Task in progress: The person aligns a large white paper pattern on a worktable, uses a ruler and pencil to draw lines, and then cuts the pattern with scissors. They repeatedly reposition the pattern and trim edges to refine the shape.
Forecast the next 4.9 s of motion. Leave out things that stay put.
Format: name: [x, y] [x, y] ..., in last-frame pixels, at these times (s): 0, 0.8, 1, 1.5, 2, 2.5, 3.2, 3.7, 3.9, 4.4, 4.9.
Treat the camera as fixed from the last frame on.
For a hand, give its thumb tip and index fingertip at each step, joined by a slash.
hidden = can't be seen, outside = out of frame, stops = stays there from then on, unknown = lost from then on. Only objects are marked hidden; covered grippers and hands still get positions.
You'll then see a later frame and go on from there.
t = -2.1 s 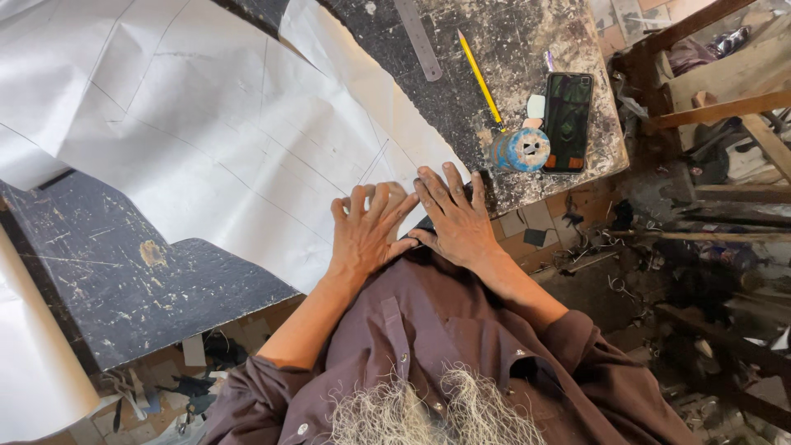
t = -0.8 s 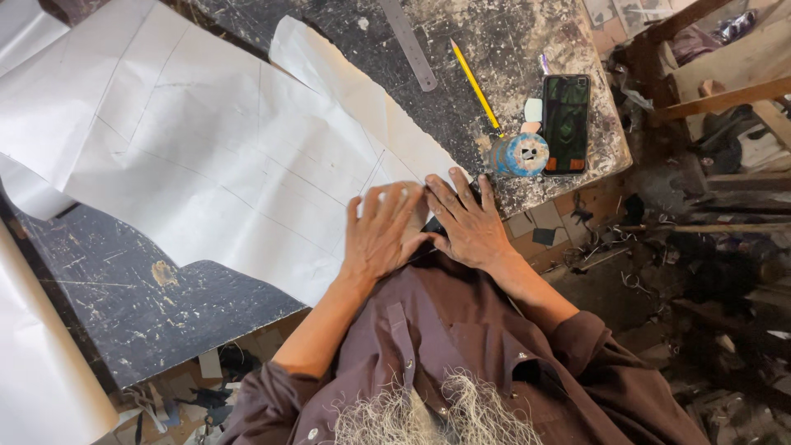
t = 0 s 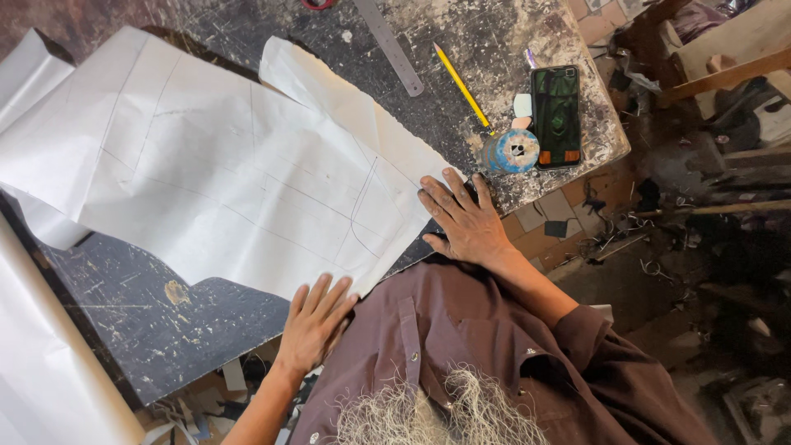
large white paper pattern: [235, 173] [241, 170] [234, 169] [240, 218] [197, 249] [222, 227] [224, 234] [213, 241] [215, 238] [224, 235] [225, 229]
left hand: [344, 323]/[345, 307] [330, 143]/[342, 112] [330, 138]/[339, 106] [217, 153]/[167, 120] [298, 152]/[293, 97] [311, 152]/[314, 100] [320, 149]/[321, 127] [288, 145]/[282, 101] [244, 85]/[243, 53] [232, 85]/[238, 65] [220, 140]/[246, 100]
right hand: [425, 234]/[424, 191] [422, 219]/[420, 222] [406, 208]/[408, 209] [389, 122]/[392, 122] [333, 143]/[335, 101] [361, 148]/[364, 118] [380, 154]/[387, 130] [379, 166]/[382, 152] [380, 173]/[381, 155] [388, 177]/[397, 150] [399, 173]/[407, 142]

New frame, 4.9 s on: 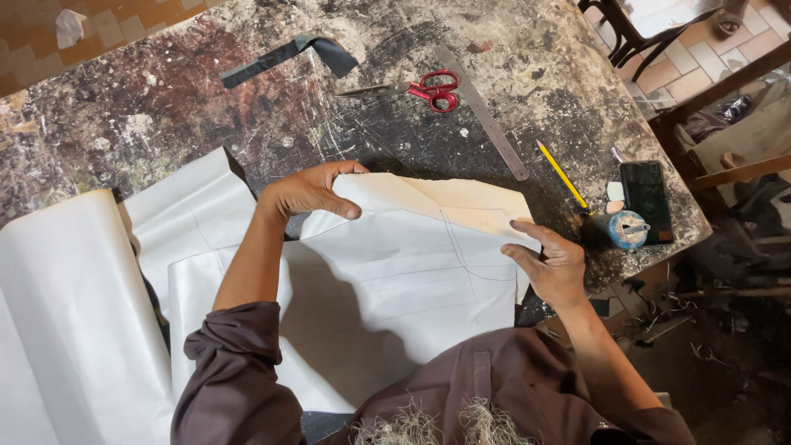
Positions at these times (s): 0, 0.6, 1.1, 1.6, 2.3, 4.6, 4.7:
large white paper pattern: [346, 297] [356, 310] [361, 306] [366, 309] [377, 310] hidden [319, 45]
left hand: [361, 217]/[375, 184] [405, 262]/[428, 206] [420, 249]/[437, 213] [428, 238]/[430, 220] [431, 238]/[423, 223] unknown
right hand: [507, 250]/[515, 224] [500, 259]/[507, 230] [500, 263]/[504, 235] [497, 265]/[506, 231] [505, 259]/[510, 245] unknown

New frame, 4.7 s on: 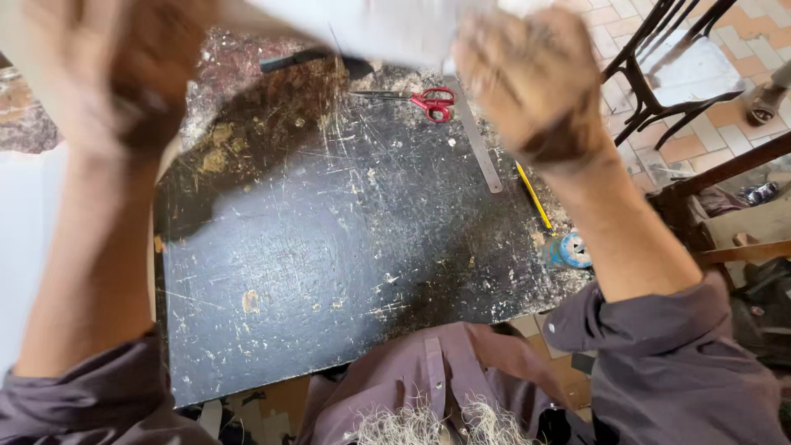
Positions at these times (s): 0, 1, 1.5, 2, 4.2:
large white paper pattern: [334, 25] [331, 171] [349, 181] [357, 197] [257, 202]
left hand: [240, 64]/[222, 78] [426, 316]/[413, 268] [419, 316]/[407, 273] [364, 303]/[353, 262] unknown
right hand: [449, 90]/[450, 86] [459, 294]/[447, 274] [401, 310]/[398, 268] [416, 308]/[418, 265] [372, 212]/[369, 207]

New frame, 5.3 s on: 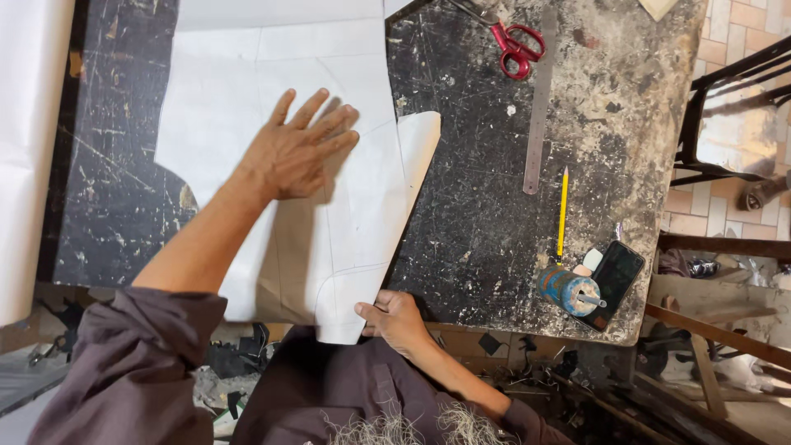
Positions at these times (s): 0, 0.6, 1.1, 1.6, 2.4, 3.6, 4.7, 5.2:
large white paper pattern: [284, 130] [283, 124] [284, 139] [283, 140] [284, 156] [283, 162] [285, 156] [292, 173]
red-handled scissors: [497, 30] [497, 30] [490, 31] [464, 263] [425, 280] [429, 251] [417, 211] [484, 205]
triangular paper offcut: hidden hidden hidden hidden hidden hidden [425, 142] [502, 168]
left hand: [332, 172]/[362, 131] [401, 252]/[399, 206] [408, 275]/[407, 218] [394, 270]/[397, 209] [397, 271]/[398, 211] [400, 268]/[397, 208] [394, 274]/[400, 208] [393, 264]/[396, 208]
right hand: [355, 302]/[350, 299] [423, 219]/[424, 219] [486, 61]/[500, 37] [451, 278]/[451, 293] [409, 297]/[420, 316] [415, 263]/[422, 284] [401, 215]/[414, 243] [461, 223]/[472, 226]

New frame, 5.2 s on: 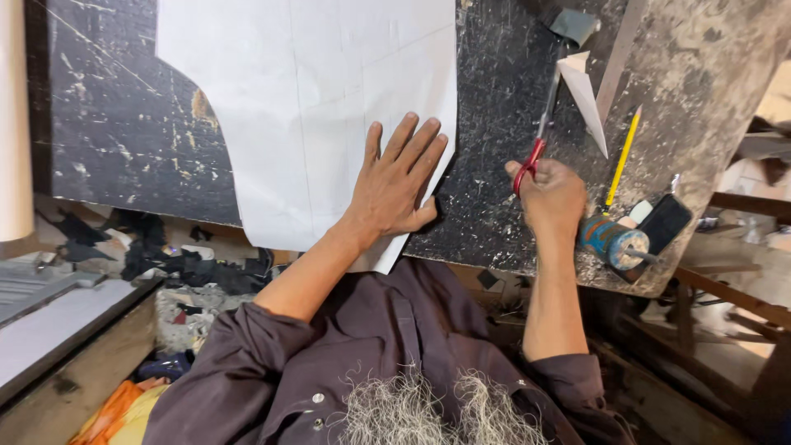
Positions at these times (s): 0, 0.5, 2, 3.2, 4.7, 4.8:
large white paper pattern: [321, 80] [326, 40] outside outside outside outside
red-handled scissors: [540, 140] [558, 132] [558, 132] [500, 215] [374, 203] [374, 202]
triangular paper offcut: [582, 95] [594, 107] stops
left hand: [429, 199]/[439, 135] [432, 125]/[465, 88] [349, 137]/[314, 101] [311, 140]/[293, 104] [317, 150]/[291, 105] [317, 149]/[290, 105]
right hand: [509, 158]/[520, 163] [429, 220]/[427, 209] [456, 89]/[456, 82] [490, 246]/[488, 246] [371, 227]/[390, 239] [371, 226]/[392, 239]

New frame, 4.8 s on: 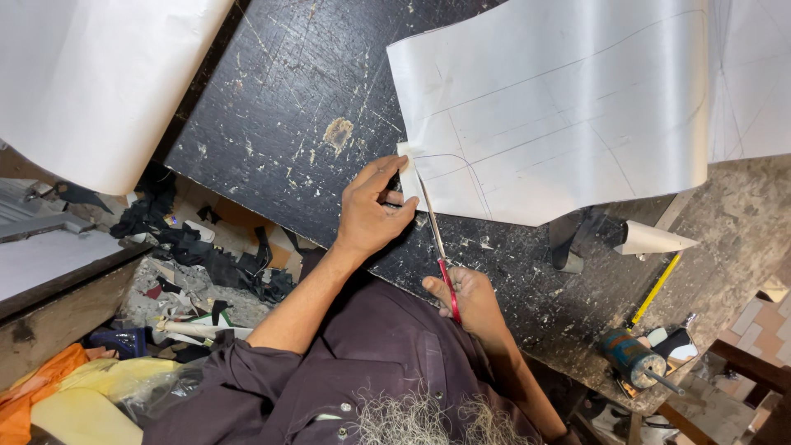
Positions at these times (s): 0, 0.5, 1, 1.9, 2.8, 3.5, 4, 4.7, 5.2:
large white paper pattern: [569, 111] [568, 103] [575, 101] [625, 101] [640, 54] outside [529, 86] [410, 131] [458, 167]
red-handled scissors: [441, 260] [437, 242] [434, 225] [515, 307] [618, 299] stops
narrow paper strip offcut: hidden hidden [408, 172] [221, 156] stops
left hand: [413, 200]/[406, 157] [413, 200]/[405, 156] [413, 202]/[405, 155] [387, 213]/[403, 176] [449, 128]/[466, 133] [435, 135]/[443, 139] [452, 243]/[456, 242] [400, 261]/[401, 265] [455, 281]/[455, 286]
right hand: [427, 278]/[437, 294] [424, 261]/[436, 280] [422, 244]/[439, 264] [486, 322]/[495, 322] [497, 233]/[502, 207] [450, 204]/[506, 168] [552, 295]/[543, 276] [498, 271]/[485, 258] [448, 286]/[446, 257]

